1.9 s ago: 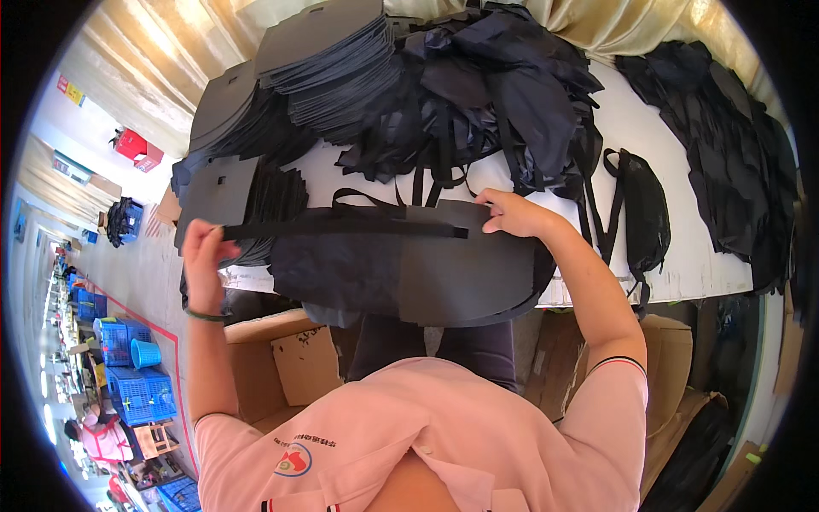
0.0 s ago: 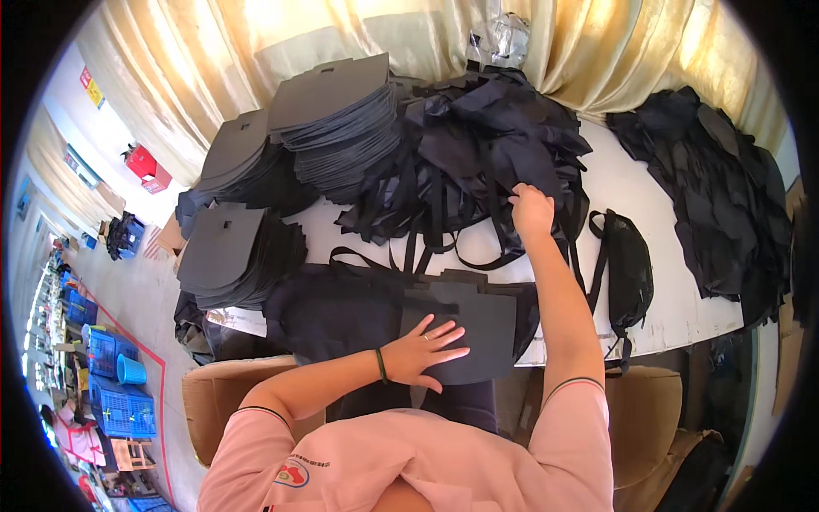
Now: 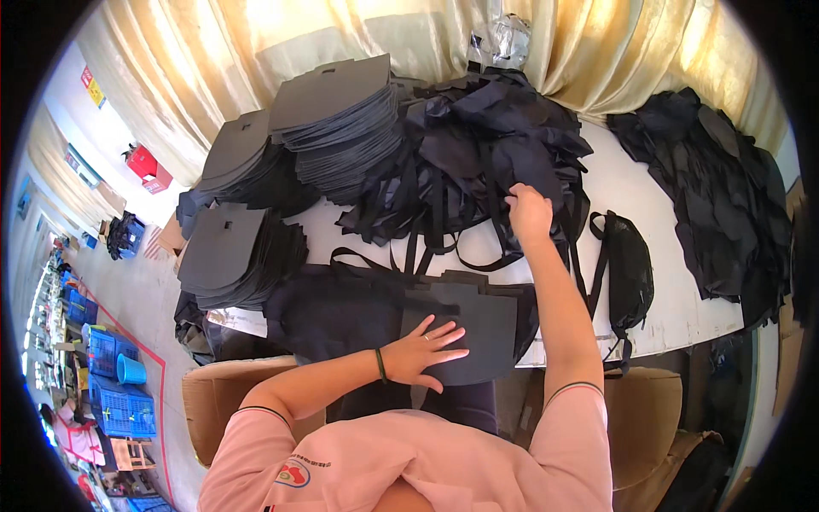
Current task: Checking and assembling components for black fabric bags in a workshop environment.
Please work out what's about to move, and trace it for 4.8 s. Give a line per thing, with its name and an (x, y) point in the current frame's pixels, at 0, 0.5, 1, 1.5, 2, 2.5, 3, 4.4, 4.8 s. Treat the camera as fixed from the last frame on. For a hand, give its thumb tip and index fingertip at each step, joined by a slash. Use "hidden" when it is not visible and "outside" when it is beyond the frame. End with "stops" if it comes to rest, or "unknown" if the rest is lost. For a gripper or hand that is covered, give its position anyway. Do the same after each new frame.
black fabric bag piece: (525, 164) (406, 329) (373, 335) (398, 341) (355, 298) (429, 271) (378, 345) (405, 324) (387, 319)
black webbing strap: hidden hidden hidden hidden hidden hidden hidden (373, 269) (329, 267)
left hand: (440, 390)/(466, 349) (432, 272)/(433, 263) (394, 295)/(395, 283) (399, 310)/(402, 283) (348, 271)/(339, 255) (358, 294)/(362, 274) (297, 338)/(298, 319) (334, 283)/(334, 267) (270, 262)/(270, 250)
right hand: (509, 201)/(512, 195) (335, 389)/(334, 379) (413, 321)/(412, 299) (457, 285)/(412, 292) (511, 239)/(470, 212) (601, 182)/(590, 168) (505, 367)/(506, 364) (445, 366)/(431, 319) unknown

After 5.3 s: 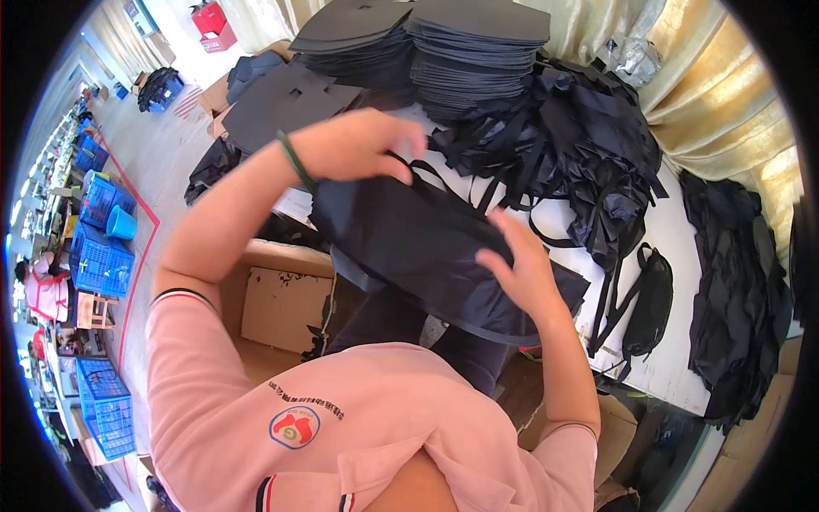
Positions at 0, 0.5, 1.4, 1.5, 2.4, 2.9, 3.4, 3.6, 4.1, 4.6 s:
grey slotted stiffener panel: (284, 108) (286, 109) (456, 191) (463, 220) (499, 267) (522, 288) (528, 292) (526, 293) (528, 293) (536, 288)
black webbing strap: (435, 189) (458, 195) (459, 175) (459, 178) (462, 199) (526, 249) stops
left hand: (409, 181)/(412, 156) (305, 156)/(300, 122) (397, 228)/(434, 196) (425, 229)/(450, 186) (375, 154)/(368, 155) (372, 162)/(382, 136) (499, 266)/(518, 257) (492, 266)/(514, 259) (517, 269)/(545, 241) (468, 325)/(504, 290)
right hand: (477, 266)/(489, 216) (457, 205)/(447, 202) (467, 193)/(467, 187) (464, 194)/(463, 189) (524, 241)/(513, 216) (539, 266)/(533, 238) (529, 277)/(533, 235) (529, 277)/(532, 238) (534, 275)/(544, 243) (600, 151)/(625, 133)

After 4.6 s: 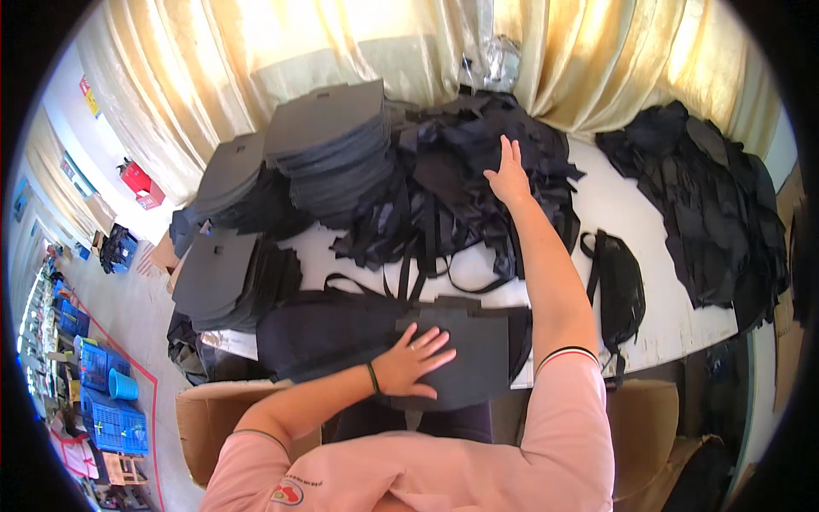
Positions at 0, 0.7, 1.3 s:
black fabric bag piece: (480, 151) (486, 174) (381, 309)
left hand: (435, 396)/(455, 353) (403, 267)/(415, 268) (415, 267)/(421, 253)
right hand: (493, 174)/(509, 142) (490, 199)/(502, 183) (340, 372)/(338, 362)

